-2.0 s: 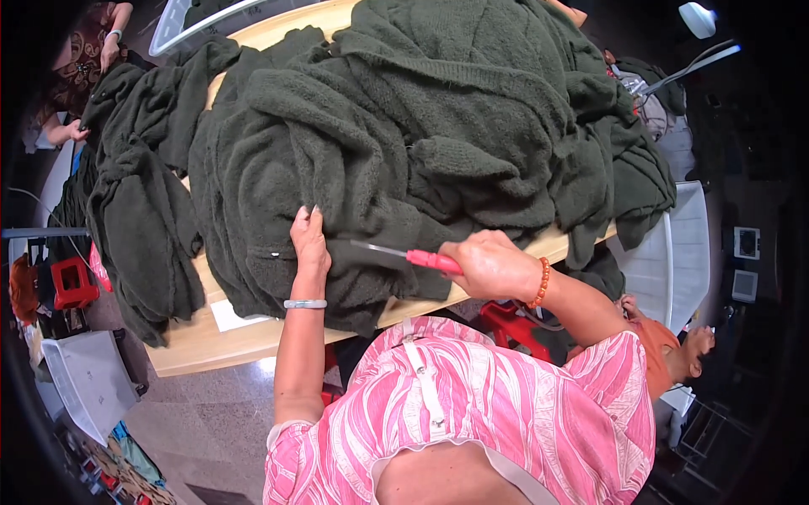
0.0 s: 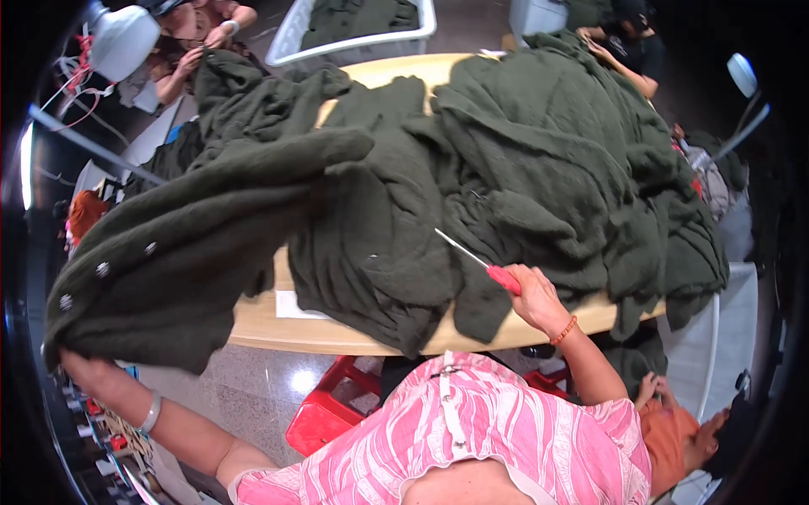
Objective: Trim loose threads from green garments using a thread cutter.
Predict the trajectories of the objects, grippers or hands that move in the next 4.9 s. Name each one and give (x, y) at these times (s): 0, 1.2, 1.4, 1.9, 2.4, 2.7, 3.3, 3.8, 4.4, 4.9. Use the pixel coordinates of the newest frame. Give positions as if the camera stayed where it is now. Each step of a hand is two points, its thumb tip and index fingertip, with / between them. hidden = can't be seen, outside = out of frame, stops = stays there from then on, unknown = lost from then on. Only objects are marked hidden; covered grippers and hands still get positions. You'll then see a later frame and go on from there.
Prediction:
red-handled thread cutter: (496, 273) (492, 261) (496, 270) (502, 264) (482, 279) (477, 295) (472, 302) (464, 295) (433, 287) (433, 286)
dark green knit cardigan: (190, 259) (230, 215) stops
dark green knit cardigan: (373, 246) (373, 246) (374, 235) (371, 228) stops
left hand: (73, 318)/(64, 299) (335, 279)/(315, 257) (332, 294)/(327, 288) (366, 285)/(356, 279) (379, 266)/(364, 261) (382, 265)/(360, 257) (392, 270)/(389, 261) (382, 278)/(387, 268) (384, 263)/(383, 257) (332, 257)/(351, 249)
right hand: (515, 288)/(507, 276) (497, 276)/(499, 264) (504, 288)/(504, 274) (512, 278)/(510, 268) (505, 291)/(497, 277) (501, 304)/(490, 293) (494, 315)/(492, 303) (491, 311)/(487, 299) (460, 301)/(460, 288) (456, 297)/(448, 282)

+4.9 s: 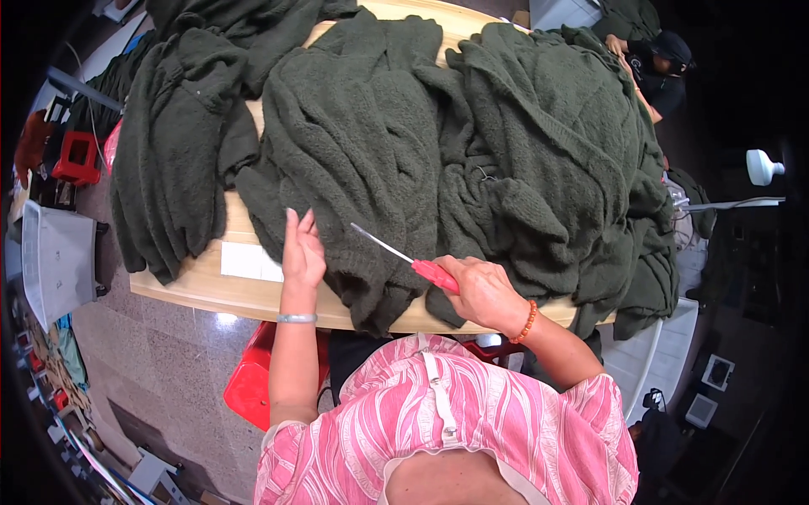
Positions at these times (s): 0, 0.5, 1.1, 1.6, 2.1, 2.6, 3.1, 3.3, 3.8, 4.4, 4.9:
red-handled thread cutter: (422, 268) (378, 253) (364, 227) (348, 240) (382, 258) (487, 239) (501, 262) (516, 261) (499, 255) (485, 244) (480, 219)
dark green knit cardigan: (348, 177) (346, 175) (345, 165) (344, 165) (346, 174) (327, 180) (357, 175) (378, 188) (337, 160) (351, 160) (344, 146)
left hand: (298, 210)/(320, 202) (311, 211)/(307, 201) (286, 185)/(285, 174) (282, 194)/(282, 183) (303, 233)/(312, 226) (166, 219)/(165, 212) (395, 260)/(415, 246) (335, 155)/(351, 134) (284, 193)/(245, 178) (317, 132)/(294, 140) (449, 98)/(482, 60)
right hand: (448, 286)/(440, 266) (413, 269)/(413, 256) (390, 248)/(387, 230) (375, 255)/(380, 242) (415, 278)/(417, 267) (493, 264)/(497, 255) (503, 283)/(507, 275) (516, 282)/(521, 275) (503, 275)/(507, 267) (489, 266)/(493, 257) (481, 242)/(487, 236)

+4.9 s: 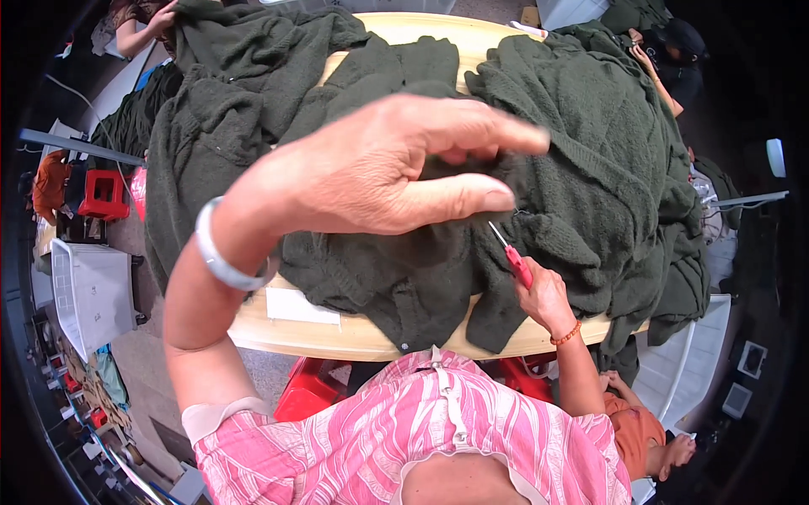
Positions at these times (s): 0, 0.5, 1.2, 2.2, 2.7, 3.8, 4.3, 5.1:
red-handled thread cutter: (512, 255) (515, 252) (452, 70) (525, 204) (518, 239) (541, 259) (567, 260) (517, 274)
dark green knit cardigan: (379, 252) (377, 197) (387, 191) (380, 191) (373, 202) (422, 218) (436, 192) (382, 210)
left hand: (476, 200)/(508, 142) (323, 236)/(317, 223) (402, 324)/(406, 302) (406, 281)/(398, 274) (318, 265)/(294, 260) (503, 238)/(511, 184) (380, 21)/(380, 6) (377, 281)/(381, 278)
right hand: (514, 278)/(519, 271) (516, 276)/(519, 265) (468, 99)/(447, 72) (529, 229)/(523, 210) (525, 260)/(519, 240) (543, 278)/(540, 256) (565, 280)/(562, 257) (528, 293)/(517, 271)

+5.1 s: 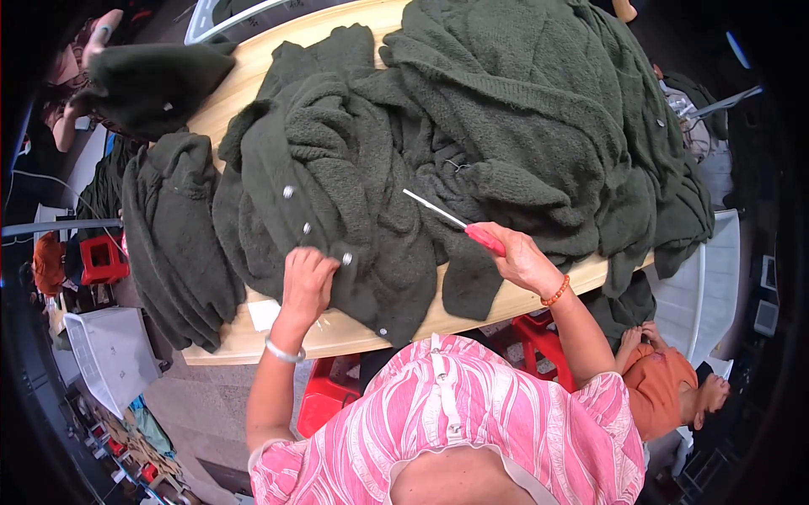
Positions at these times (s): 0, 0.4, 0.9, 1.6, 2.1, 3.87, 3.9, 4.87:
red-handled thread cutter: (475, 232) (430, 266) (362, 257) (373, 274) (373, 290) (416, 315) stops
dark green knit cardigan: (322, 202) (320, 205) (321, 204) (316, 202) (336, 186) (325, 212) stops
left hand: (334, 271)/(336, 267) (297, 231)/(283, 219) (297, 221)/(295, 216) (307, 245)/(304, 239) (282, 245)/(292, 233) (349, 315)/(332, 301) (347, 314)/(332, 301) (344, 293)/(328, 286)
right hand: (493, 250)/(475, 230) (460, 277)/(435, 254) (400, 265)/(391, 248) (405, 286)/(397, 271) (414, 310)/(412, 302) (446, 319)/(439, 308) stops

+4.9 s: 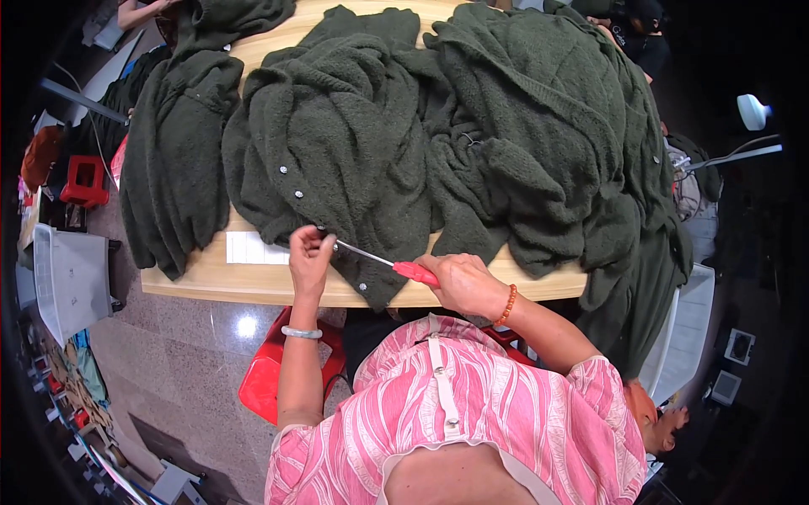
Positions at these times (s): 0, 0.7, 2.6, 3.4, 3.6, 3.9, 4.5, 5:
red-handled thread cutter: (403, 269) (405, 219) (407, 179) (347, 166) (346, 151) (350, 149) (341, 131) (343, 114)
dark green knit cardigan: (331, 158) (333, 166) (191, 163) (184, 155) stops
left hand: (331, 239)/(316, 229) (307, 233)/(271, 218) (228, 75)/(216, 60) (308, 159)/(306, 161) (307, 158)/(305, 161) (307, 118)/(305, 116) (310, 127)/(311, 120) (314, 100)/(315, 95)
right hand: (433, 282)/(423, 266) (425, 243)/(424, 235) (416, 196)/(418, 185) (369, 179)/(378, 177) (369, 165)/(376, 161) (360, 165)/(368, 154) (351, 148)/(360, 139) (350, 130)/(359, 121)

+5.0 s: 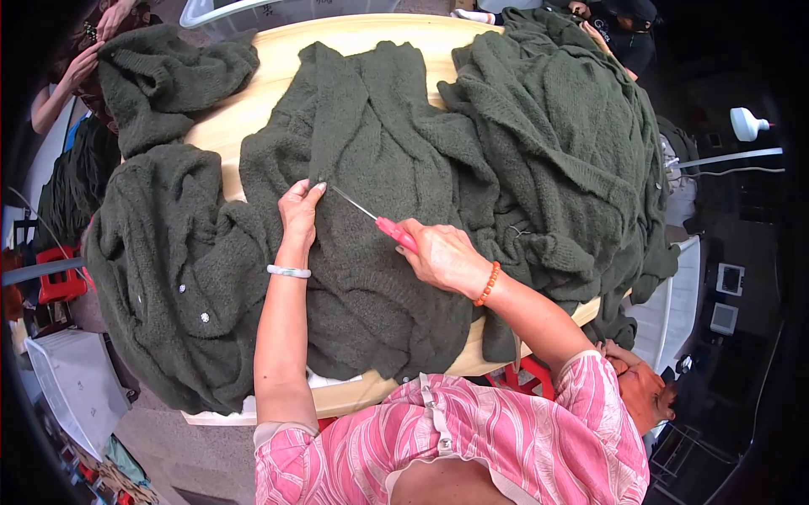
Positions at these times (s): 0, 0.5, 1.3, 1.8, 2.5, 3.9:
red-handled thread cutter: (386, 226) (384, 225) (489, 294) (512, 282) (458, 298) hidden
dark green knit cardigan: (360, 208) (366, 213) (376, 253) (411, 232) (382, 214) (377, 217)
left hand: (323, 186)/(321, 177) (325, 196)/(323, 188) (413, 365)/(406, 361) (338, 226)/(342, 209) (370, 252)/(372, 246) (322, 235)/(337, 234)
right hand: (402, 250)/(405, 232) (400, 250)/(407, 234) (501, 312)/(497, 295) (520, 301)/(515, 281) (483, 316)/(477, 299) unknown

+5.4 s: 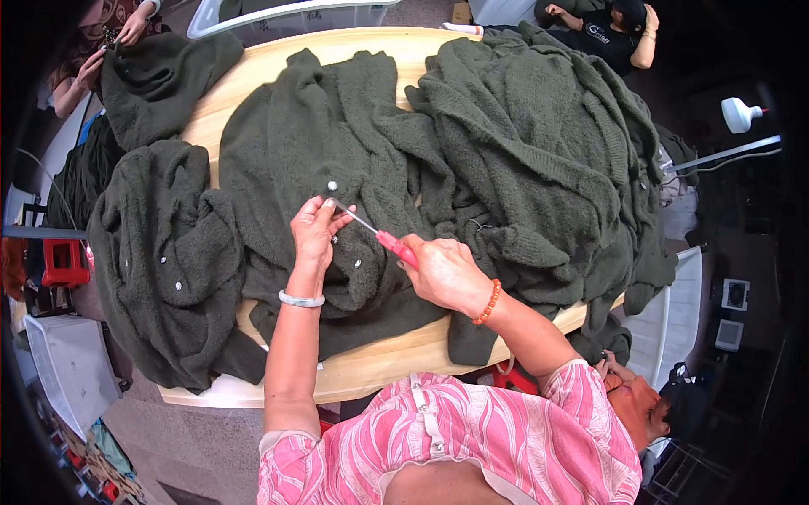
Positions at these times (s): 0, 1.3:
red-handled thread cutter: (386, 240) (489, 286)
dark green knit cardigan: (326, 196) (334, 224)
left hand: (331, 201)/(332, 200) (339, 304)/(330, 282)
right hand: (407, 262)/(410, 247) (496, 306)/(494, 286)

